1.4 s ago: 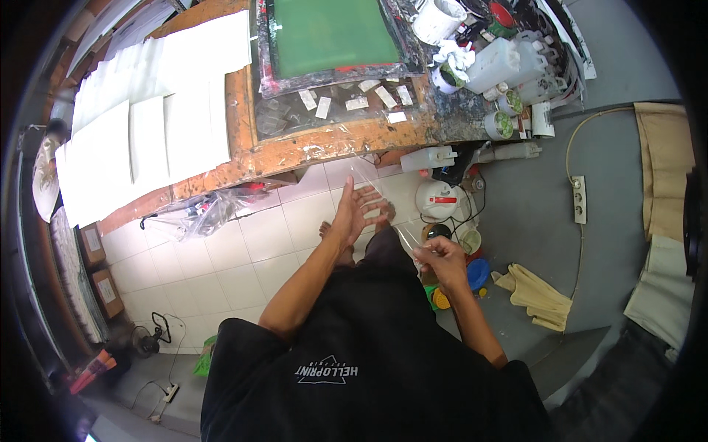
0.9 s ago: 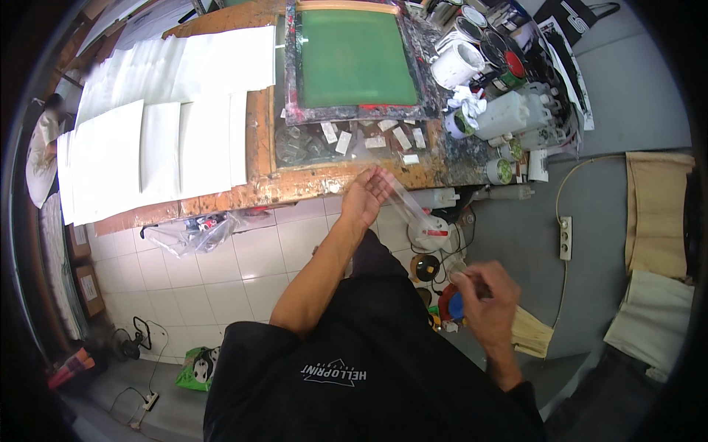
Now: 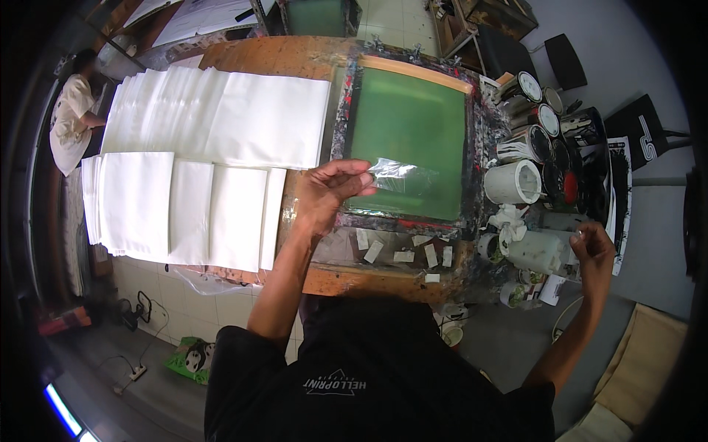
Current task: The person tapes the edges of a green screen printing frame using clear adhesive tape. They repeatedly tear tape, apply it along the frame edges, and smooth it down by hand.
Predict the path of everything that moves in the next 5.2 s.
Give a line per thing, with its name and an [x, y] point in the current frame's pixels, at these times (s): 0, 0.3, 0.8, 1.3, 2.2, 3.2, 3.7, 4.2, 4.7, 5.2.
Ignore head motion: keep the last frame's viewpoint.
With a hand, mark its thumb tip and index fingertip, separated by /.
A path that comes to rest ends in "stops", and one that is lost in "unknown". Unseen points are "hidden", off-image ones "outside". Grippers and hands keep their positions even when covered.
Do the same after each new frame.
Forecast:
strip of clear adhesive tape: [478, 201] [439, 212] [411, 284] [368, 346] [248, 393] [211, 368] [203, 371] [214, 368] [188, 377] [199, 379]
left hand: [361, 173]/[366, 166] [315, 192]/[318, 190] [287, 278]/[290, 272] [288, 322]/[281, 316] [243, 381]/[242, 406] [206, 369]/[199, 358] [209, 370]/[199, 362] [209, 369]/[204, 364] [191, 380]/[186, 371] [200, 381]/[195, 371]
right hand: [571, 241]/[576, 232] [561, 232]/[566, 219] [575, 256]/[577, 247] [543, 297]/[556, 264] [249, 407]/[250, 393] [224, 394]/[209, 396] [210, 372]/[201, 377] [206, 350]/[206, 353] [177, 367]/[176, 369] [194, 372]/[186, 378]

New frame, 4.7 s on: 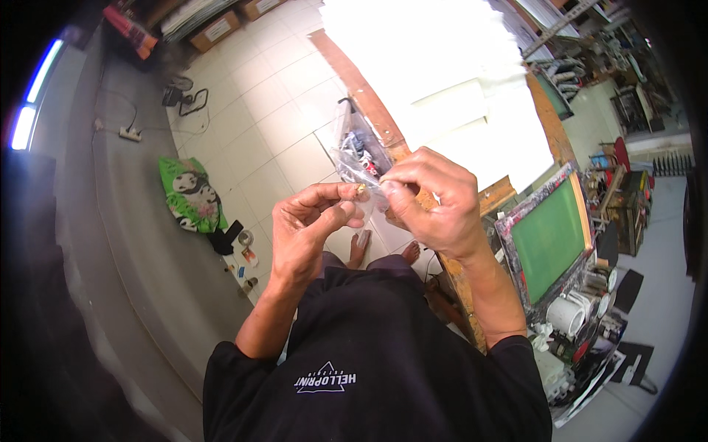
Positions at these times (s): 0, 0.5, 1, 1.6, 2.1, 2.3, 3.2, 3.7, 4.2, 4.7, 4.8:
strip of clear adhesive tape: [370, 202] [327, 214] [334, 214] [301, 210] [318, 209] [330, 212] [314, 234] [300, 210] [332, 139] [387, 107] [410, 125]
left hand: [348, 208]/[354, 193] [316, 216]/[320, 202] [324, 217]/[329, 202] [283, 216]/[289, 201] [304, 216]/[306, 198] [319, 220]/[319, 201] [306, 235]/[314, 223] [290, 215]/[297, 197] [301, 103]/[299, 52] [296, 1]/outside [315, 7]/[347, 8]
right hand: [398, 181]/[398, 182] [341, 203]/[327, 196] [342, 183]/[344, 186] [359, 150]/[357, 148] [329, 190]/[323, 181] [341, 202]/[335, 194] [353, 161]/[358, 169] [347, 153]/[345, 140] [314, 206]/[332, 147] [438, 206]/[438, 199] [468, 211]/[469, 205]

